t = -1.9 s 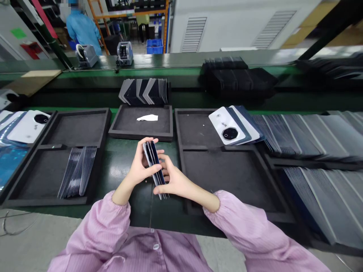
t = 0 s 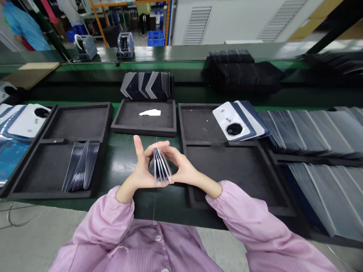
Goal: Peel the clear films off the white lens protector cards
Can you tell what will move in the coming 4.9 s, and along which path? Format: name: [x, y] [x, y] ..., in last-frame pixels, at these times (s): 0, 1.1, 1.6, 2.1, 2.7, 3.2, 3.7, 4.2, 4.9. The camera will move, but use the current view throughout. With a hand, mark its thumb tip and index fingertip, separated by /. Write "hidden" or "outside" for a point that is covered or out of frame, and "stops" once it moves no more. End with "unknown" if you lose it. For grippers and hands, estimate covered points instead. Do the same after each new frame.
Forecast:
stack of white phone back covers with blue film: [161, 166] [163, 172] [162, 152] [160, 165] [162, 166] [161, 167] [163, 156] [162, 156] [155, 152]
left hand: [173, 184]/[133, 135] [172, 189]/[145, 146] [158, 156]/[147, 126] [168, 163]/[161, 136] [168, 163]/[159, 134] [166, 159]/[159, 133] [161, 150]/[161, 138] [163, 149]/[150, 136] [149, 141]/[165, 140]
right hand: [160, 184]/[159, 150] [158, 181]/[159, 151] [167, 156]/[165, 152] [161, 183]/[153, 163] [162, 184]/[153, 162] [163, 185]/[154, 163] [157, 172]/[165, 154] unknown

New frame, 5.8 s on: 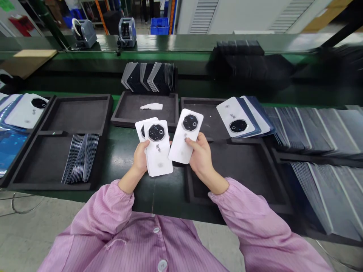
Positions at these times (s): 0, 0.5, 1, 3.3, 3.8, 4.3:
stack of white phone back covers with blue film: [157, 147] [159, 146] [167, 143] [161, 151] [45, 160] [65, 161]
left hand: [151, 140]/[159, 137] [151, 137]/[158, 135] [148, 134]/[153, 134] [182, 173]/[148, 130] [45, 142]/[38, 134] [71, 144]/[66, 136]
right hand: [186, 139]/[192, 138] [180, 143]/[181, 134] [181, 140]/[183, 133] [161, 166]/[159, 151] [160, 160]/[159, 142] [161, 157]/[160, 142]

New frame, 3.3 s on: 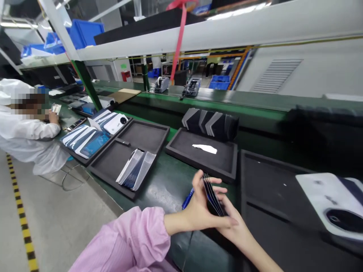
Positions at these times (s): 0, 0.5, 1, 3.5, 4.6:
stack of white phone back covers with blue film: [213, 196] [117, 157] [124, 163] [119, 162] [117, 153]
left hand: [243, 239]/[205, 169] [123, 145]/[119, 138] [134, 152]/[130, 145] [131, 150]/[131, 148] [114, 151]/[120, 150]
right hand: [207, 214]/[207, 195] [208, 206]/[212, 186] [210, 203]/[211, 186] [206, 209]/[204, 192] [206, 209]/[204, 193]

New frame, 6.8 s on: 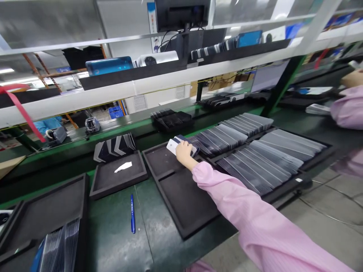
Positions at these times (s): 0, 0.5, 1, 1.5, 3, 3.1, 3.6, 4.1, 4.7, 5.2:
stack of white phone back covers with blue film: [179, 147] [185, 147] [178, 146] [146, 185] [154, 166] [156, 165] [155, 165] [163, 165] [159, 176] [139, 187]
right hand: [175, 150]/[179, 145] [172, 156]/[175, 151] [173, 150]/[175, 147] [157, 175]/[150, 175] [153, 175]/[152, 168] [154, 174]/[153, 166] [160, 168]/[157, 161] [162, 166]/[154, 163] [159, 170]/[151, 171] [149, 212]/[144, 184]

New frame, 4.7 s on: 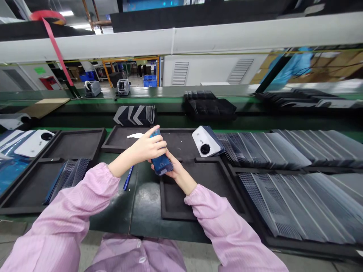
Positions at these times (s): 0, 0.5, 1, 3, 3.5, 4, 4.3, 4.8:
stack of white phone back covers with blue film: [160, 155] [143, 156] [143, 166] [55, 182] [55, 182] [50, 178] [35, 173] [126, 180]
left hand: [161, 152]/[165, 151] [152, 166]/[132, 139] [155, 180]/[148, 155] [48, 203]/[52, 181] [48, 202]/[54, 182] [44, 196]/[51, 180] [30, 188]/[34, 181] [104, 182]/[115, 180]
right hand: [166, 150]/[158, 148] [141, 180]/[147, 156] unknown

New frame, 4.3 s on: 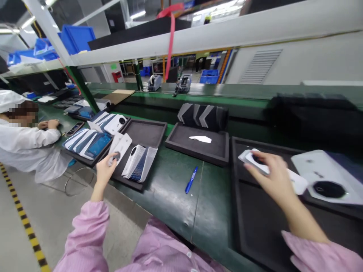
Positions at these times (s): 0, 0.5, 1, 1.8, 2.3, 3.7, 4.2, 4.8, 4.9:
stack of white phone back covers with blue film: [119, 149] [206, 189] [196, 158] [183, 154] [195, 164] [205, 169] [206, 167] [190, 159] [191, 159]
blue pen: [192, 180] [192, 180] [192, 180] [222, 194] [228, 183] [229, 176] [225, 177] [222, 184] [223, 184]
left hand: [115, 159]/[117, 155] [181, 180]/[193, 183] [191, 154]/[200, 150] [187, 151]/[183, 148] [199, 160]/[195, 158] [201, 167]/[201, 160] [201, 163]/[200, 160] [187, 155]/[186, 153] [186, 156]/[186, 153]
right hand: [245, 164]/[248, 155] [223, 178]/[207, 176] [204, 165]/[200, 157] [207, 178]/[209, 185] [200, 175]/[208, 181] [210, 164]/[214, 165] [210, 164]/[219, 169] [198, 178]/[203, 181] [198, 178]/[204, 182]

